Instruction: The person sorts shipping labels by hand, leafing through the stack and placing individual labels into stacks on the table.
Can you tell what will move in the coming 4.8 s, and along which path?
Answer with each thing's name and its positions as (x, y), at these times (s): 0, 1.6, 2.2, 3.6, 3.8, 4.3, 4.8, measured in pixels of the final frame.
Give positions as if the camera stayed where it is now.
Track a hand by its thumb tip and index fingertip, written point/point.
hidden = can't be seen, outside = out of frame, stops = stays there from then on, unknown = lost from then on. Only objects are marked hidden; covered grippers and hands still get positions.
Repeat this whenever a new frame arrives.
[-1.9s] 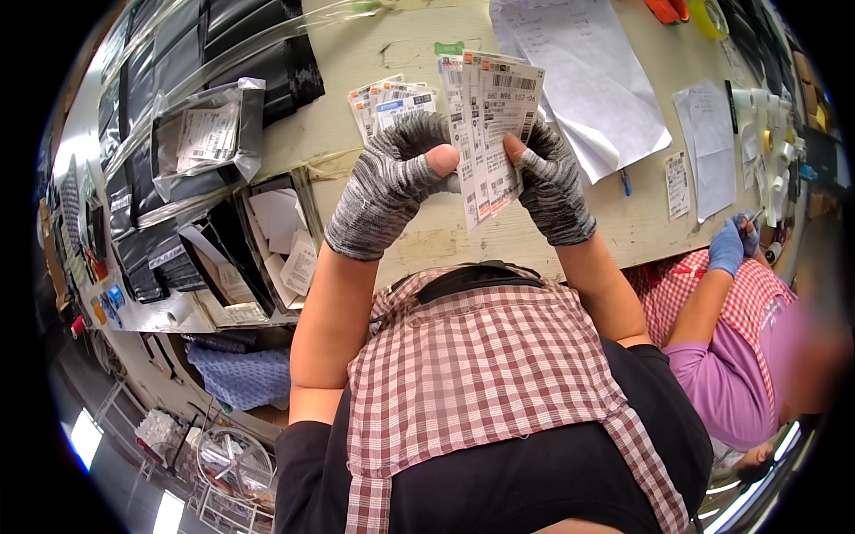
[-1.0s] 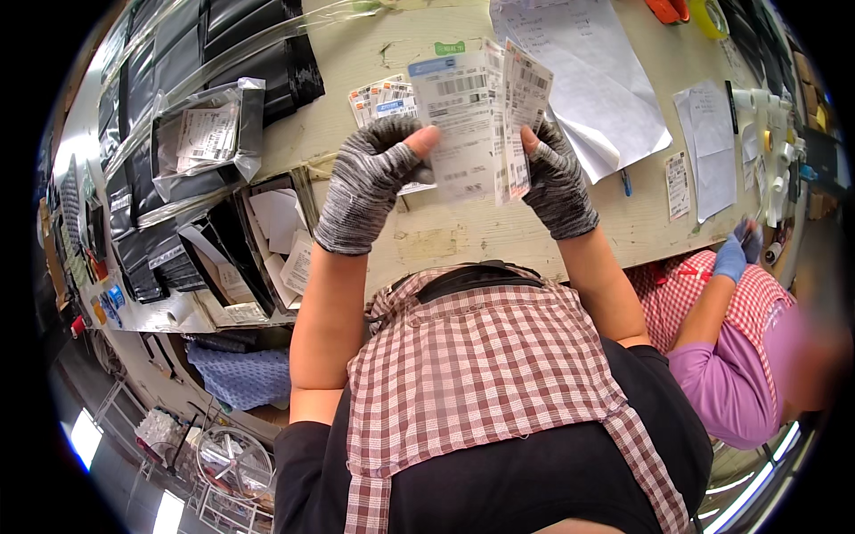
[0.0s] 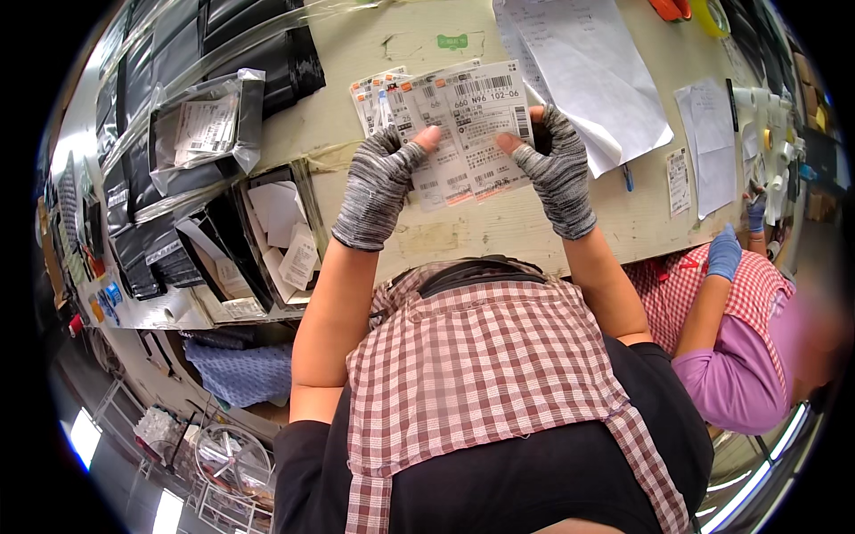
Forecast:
stack of white shipping labels: (434, 140) (449, 133) (433, 133) (464, 126) (468, 128) (445, 141) (444, 147)
shipping label marked Y79 008: hidden (465, 124) (483, 121) (589, 48) stops
right hand: (502, 137)/(510, 123) (491, 142)/(503, 139) (497, 140)/(513, 138) (617, 58)/(640, 39) (613, 72)/(634, 57) (604, 69)/(626, 57) (602, 64)/(622, 53)

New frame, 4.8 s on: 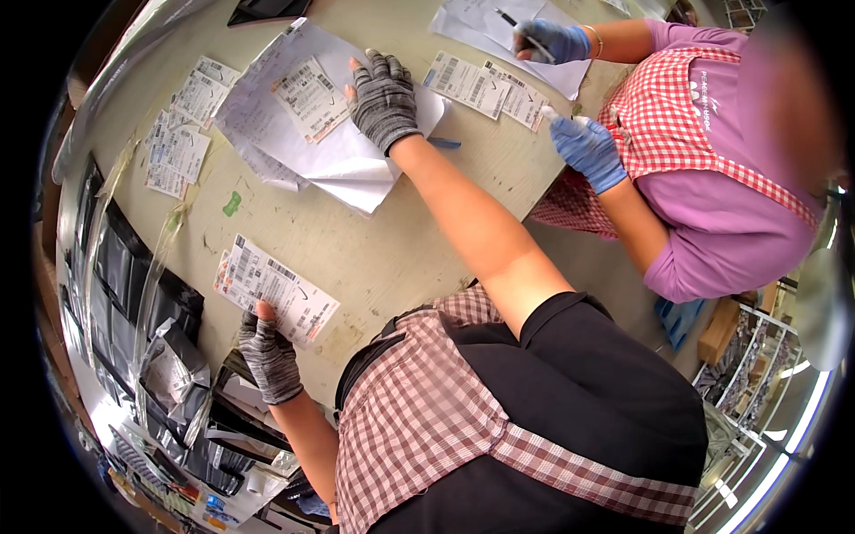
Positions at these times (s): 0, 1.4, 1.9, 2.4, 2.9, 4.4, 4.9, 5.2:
stack of white shipping labels: (281, 290) (280, 286) (275, 288) (274, 296) (276, 282) (296, 281) (303, 267) (302, 261)
left hand: (257, 304)/(270, 293) (257, 305)/(268, 293) (253, 310)/(263, 295) (259, 313)/(265, 305) (249, 316)/(267, 323) (269, 303)/(287, 304) (276, 289)/(295, 290) (280, 280)/(296, 283)
right hand: (349, 88)/(357, 58) (351, 88)/(356, 62) (295, 177)/(295, 147) (291, 300)/(298, 278) (295, 272)/(294, 260) (313, 274)/(314, 262) (319, 265)/(322, 252) (323, 264)/(324, 246)

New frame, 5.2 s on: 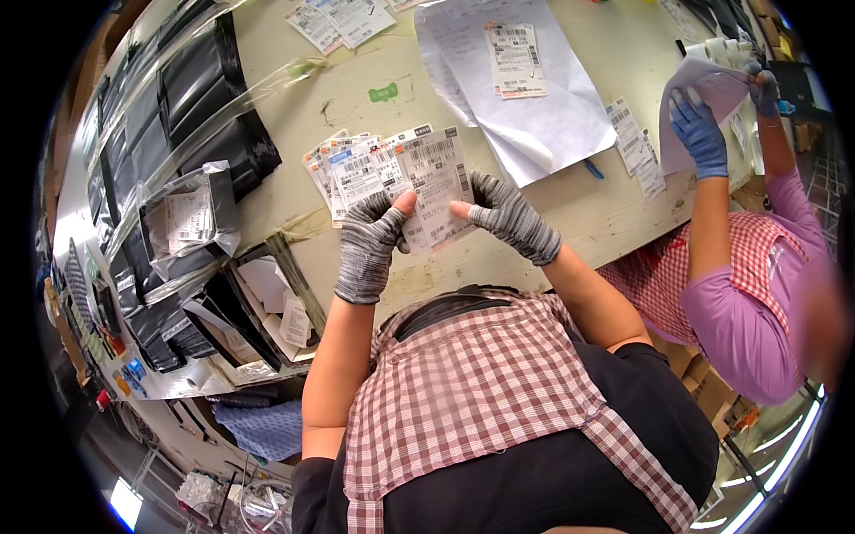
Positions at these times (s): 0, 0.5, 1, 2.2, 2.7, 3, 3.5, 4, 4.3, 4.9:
stack of white shipping labels: (434, 188) (430, 166) (569, 37) (448, 91) (456, 95) (461, 97) (490, 90) (521, 85) (540, 82) hidden
shipping label marked Y79 008: (514, 60) (514, 60) (514, 60) (517, 61) (538, 60) (538, 66) (496, 87) (509, 92) (540, 82) hidden
shipping label marked W96 102-06: hidden hidden hidden hidden hidden hidden (537, 48) (590, 85) (577, 81) (516, 82)
left hand: (410, 193)/(416, 204) (446, 197)/(434, 201) (406, 182)/(357, 131) (445, 87)/(438, 93) (454, 94)/(443, 85) (450, 101)/(421, 55) (480, 83)/(470, 87) (500, 76)/(475, 38) (531, 88)/(523, 48) (511, 124)/(505, 122)
right hand: (454, 204)/(453, 187) (450, 196)/(457, 158) (584, 53)/(593, 50) (502, 74)/(553, 50) (556, 61)/(553, 63) (560, 68)/(556, 73) (540, 80)/(536, 70) (609, 88)/(599, 88) (595, 88)/(590, 78) (538, 150)/(539, 121)

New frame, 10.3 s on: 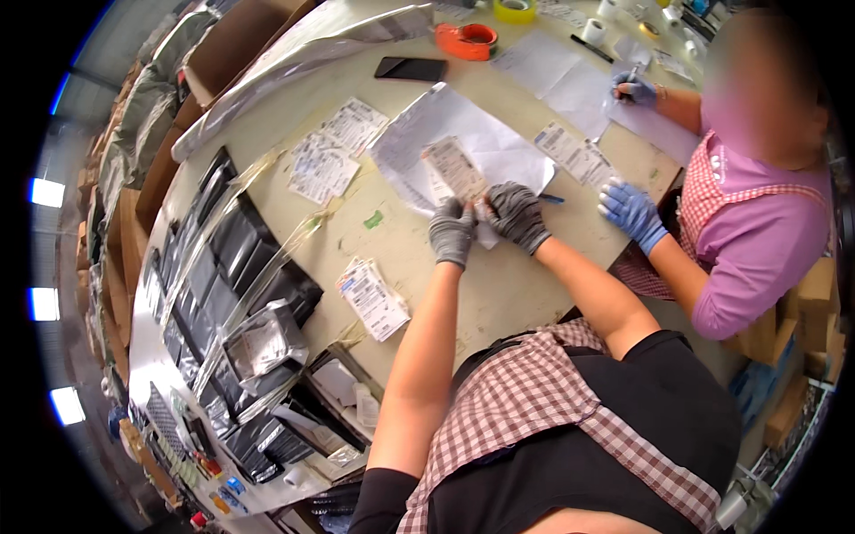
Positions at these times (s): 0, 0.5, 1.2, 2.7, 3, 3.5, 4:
shipping label marked W96 102-06: (454, 171) (456, 170) (447, 174) (453, 164) (446, 151) stops
left hand: (470, 204)/(465, 209) (459, 208)/(458, 210) (455, 210)/(456, 217) (494, 172)/(497, 188) (463, 208)/(448, 202) (449, 228)/(431, 211) (439, 226)/(415, 210)
right hand: (481, 204)/(492, 200) (474, 210)/(481, 206) (469, 210)/(479, 207) (529, 229)/(533, 226) (493, 207)/(491, 192) (462, 227)/(453, 200) (455, 176)/(453, 144)

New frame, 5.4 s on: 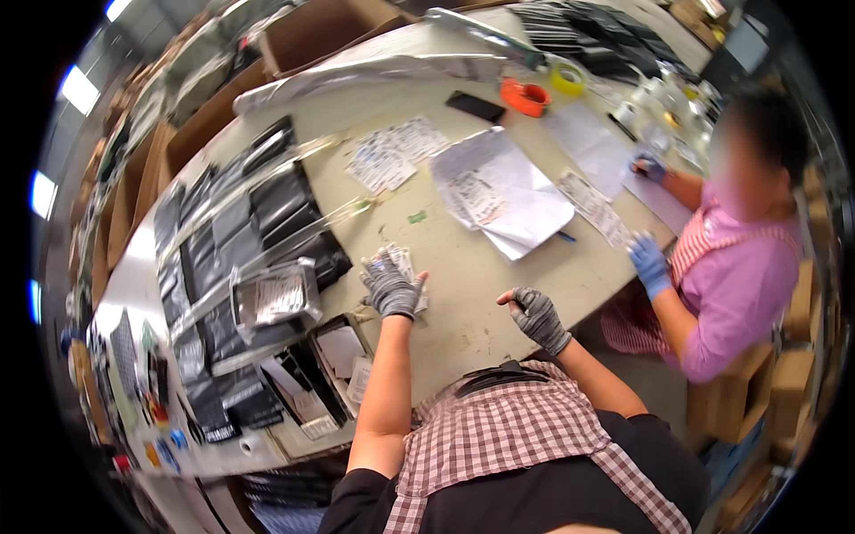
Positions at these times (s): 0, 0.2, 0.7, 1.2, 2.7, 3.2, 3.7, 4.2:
bundle of shipping labels with yellow mark: hidden hidden (704, 147) (704, 147) (668, 105) (691, 99) (474, 242) (426, 352)
left hand: (422, 275)/(381, 246) (421, 264)/(385, 236) (438, 264)/(408, 234) (460, 279)/(437, 262) (468, 245)/(470, 229) (480, 262)/(486, 246) (451, 268)/(454, 259) (414, 334)/(422, 308)
right hand: (513, 302)/(504, 300) (530, 327)/(524, 319) (597, 221)/(595, 212) (686, 146)/(686, 143) (627, 177)/(630, 155) (688, 104)/(705, 109) (464, 259)/(449, 236) (459, 368)/(459, 365)

